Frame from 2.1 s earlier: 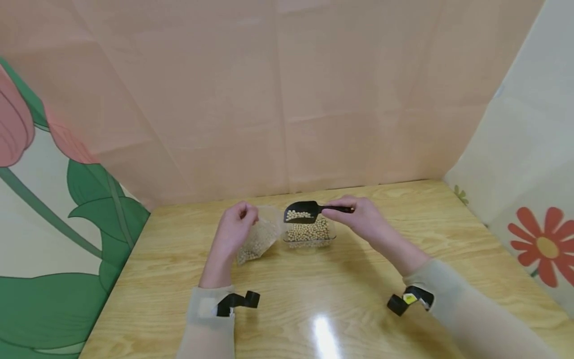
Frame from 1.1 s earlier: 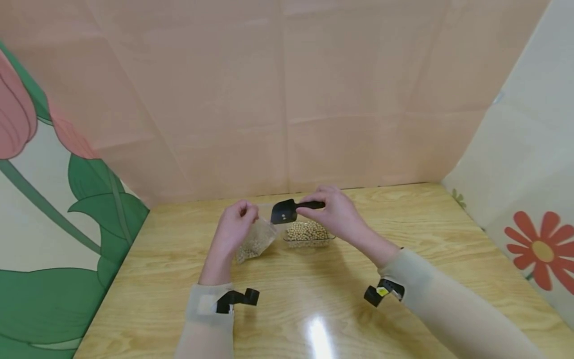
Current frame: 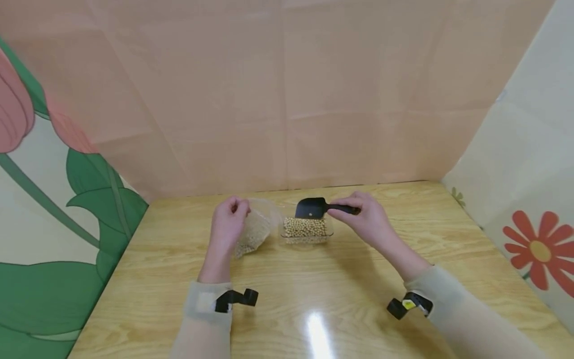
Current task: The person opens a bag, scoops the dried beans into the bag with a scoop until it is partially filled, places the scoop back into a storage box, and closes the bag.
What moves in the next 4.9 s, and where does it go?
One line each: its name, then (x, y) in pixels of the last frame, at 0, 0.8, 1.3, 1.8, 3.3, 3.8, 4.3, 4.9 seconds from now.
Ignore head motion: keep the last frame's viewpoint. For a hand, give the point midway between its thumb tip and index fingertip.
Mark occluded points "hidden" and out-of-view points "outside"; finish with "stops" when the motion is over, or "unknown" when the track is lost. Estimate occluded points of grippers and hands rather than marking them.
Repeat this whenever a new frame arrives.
black plastic scoop: (319, 207) (320, 225) stops
right hand: (340, 208) (339, 225) (340, 226) (343, 227) (297, 218) (279, 222) stops

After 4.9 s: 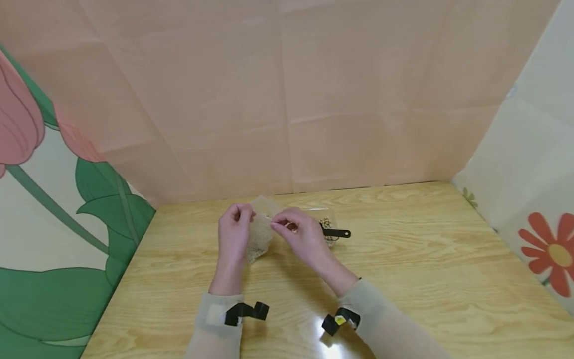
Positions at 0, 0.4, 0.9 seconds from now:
left hand: (261, 210) (255, 203) (260, 196)

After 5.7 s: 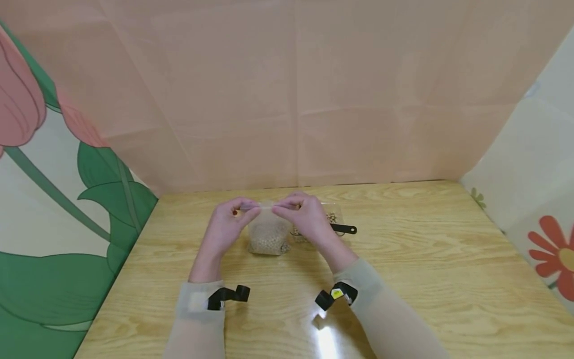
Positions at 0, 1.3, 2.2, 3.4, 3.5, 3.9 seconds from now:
clear zip bag of beans: (268, 230) (269, 231) (270, 232) (261, 243) (261, 242) (261, 236)
left hand: (270, 208) (272, 207) (260, 210) (249, 214) (250, 212) (251, 204)
right hand: (283, 209) (281, 208) (298, 213) (290, 214) (290, 211) (290, 203)

